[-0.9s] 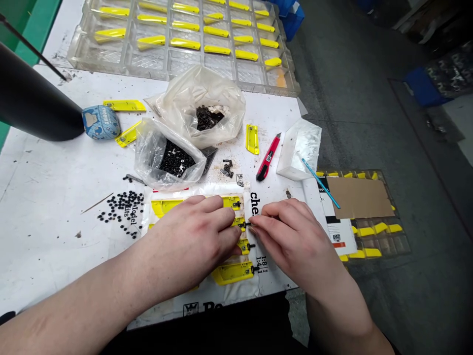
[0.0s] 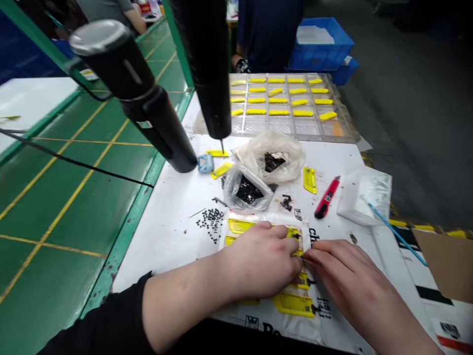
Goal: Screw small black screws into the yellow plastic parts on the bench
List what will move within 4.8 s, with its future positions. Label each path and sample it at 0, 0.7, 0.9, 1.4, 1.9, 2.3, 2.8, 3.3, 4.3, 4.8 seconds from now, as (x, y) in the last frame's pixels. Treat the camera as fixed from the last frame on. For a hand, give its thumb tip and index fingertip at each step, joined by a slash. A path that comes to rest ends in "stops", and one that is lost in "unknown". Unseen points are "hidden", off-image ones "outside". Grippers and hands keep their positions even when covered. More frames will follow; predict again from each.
small dark metal clip: hidden hidden hidden hidden hidden (295, 225) (304, 243) (301, 233) hidden hidden
left hand: (300, 275)/(289, 265) (294, 276)/(285, 266) (293, 271)/(283, 266) (291, 254)/(285, 252) (320, 238)/(306, 231) (303, 228)/(294, 233) (312, 250)/(303, 251) (305, 231)/(294, 236) (309, 247)/(304, 232) (308, 262)/(309, 241)
right hand: (316, 264)/(306, 259) (314, 249)/(306, 238) (305, 217)/(301, 216) (300, 214)/(293, 212) (314, 236)/(314, 223) (308, 242)/(294, 224) (305, 250)/(300, 237) (304, 236)/(294, 227) unknown

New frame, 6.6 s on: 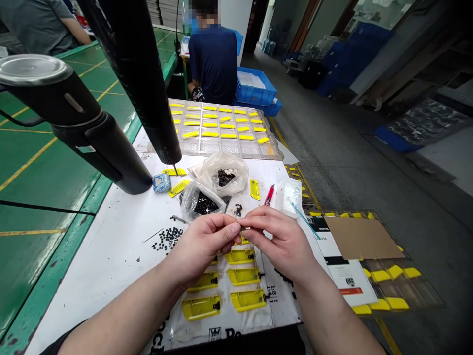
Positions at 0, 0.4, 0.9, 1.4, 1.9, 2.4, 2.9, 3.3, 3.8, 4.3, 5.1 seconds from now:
small dark metal clip: (242, 227) (242, 227) (245, 224) (241, 226) (245, 240) (241, 236) (256, 261) (260, 276) (257, 275) (256, 275) (260, 274)
left hand: (245, 224)/(241, 237) (245, 223)/(243, 236) (248, 225)/(242, 240) (243, 222)/(241, 236) (253, 240)/(244, 247) (246, 241)/(239, 239) (262, 269)/(254, 264) (248, 281)/(242, 287) (245, 283)/(242, 287) (245, 285)/(243, 286) (248, 286)/(243, 289)
right hand: (245, 232)/(238, 224) (246, 229)/(246, 227) (252, 229)/(249, 228) (243, 233)/(243, 230) (244, 249)/(245, 246) (247, 241)/(245, 237) (265, 265)/(259, 263) (268, 281)/(260, 278) (265, 280)/(259, 278) (264, 281)/(258, 277) (270, 281)/(262, 274)

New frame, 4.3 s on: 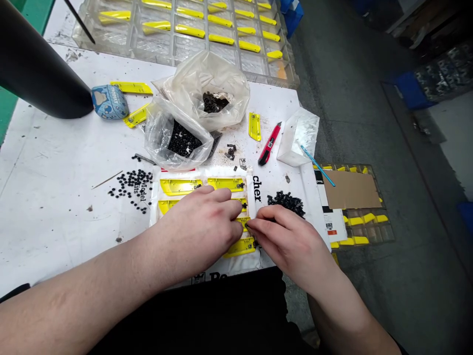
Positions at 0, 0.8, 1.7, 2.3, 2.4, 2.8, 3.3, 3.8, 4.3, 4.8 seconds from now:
left hand: (232, 234)/(230, 236) (236, 235)/(230, 238) (238, 234)/(238, 234) (236, 241)/(239, 233) (237, 240)/(239, 233) (235, 237)/(233, 239) stops
right hand: (255, 230)/(248, 226) (262, 231)/(253, 224) (262, 223)/(257, 223) (262, 233)/(252, 228) (262, 237)/(251, 229) (252, 178)/(249, 175) (241, 170)/(242, 173) (248, 171)/(246, 174) (238, 169)/(233, 167) (239, 165)/(237, 168)

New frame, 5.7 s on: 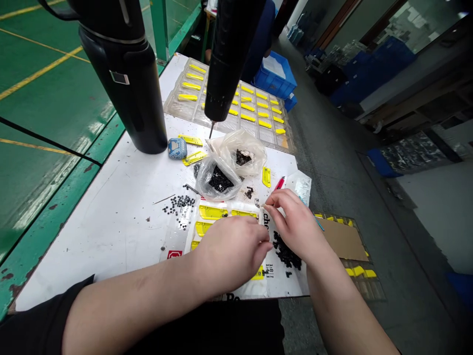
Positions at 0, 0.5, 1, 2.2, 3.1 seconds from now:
small dark metal clip: (263, 206) (285, 248) (284, 252) (262, 273) (263, 272)
left hand: (268, 244)/(259, 251) (300, 246)/(272, 256) (290, 247)/(276, 263) (247, 283)/(249, 280) (247, 283)/(246, 282)
right hand: (269, 206)/(269, 209) (289, 258)/(289, 254) (286, 259)/(288, 252) (271, 277)/(265, 271) (272, 278)/(264, 273)

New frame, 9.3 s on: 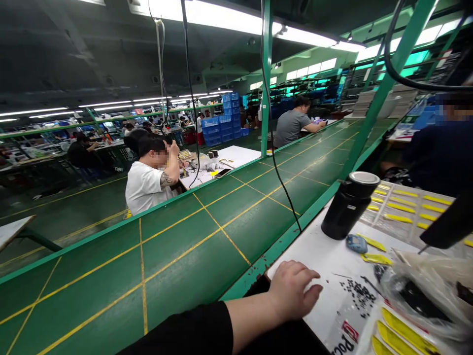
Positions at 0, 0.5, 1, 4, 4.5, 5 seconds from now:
left hand: (323, 293)/(319, 280) (318, 288)/(320, 282) (312, 283)/(319, 282) unknown

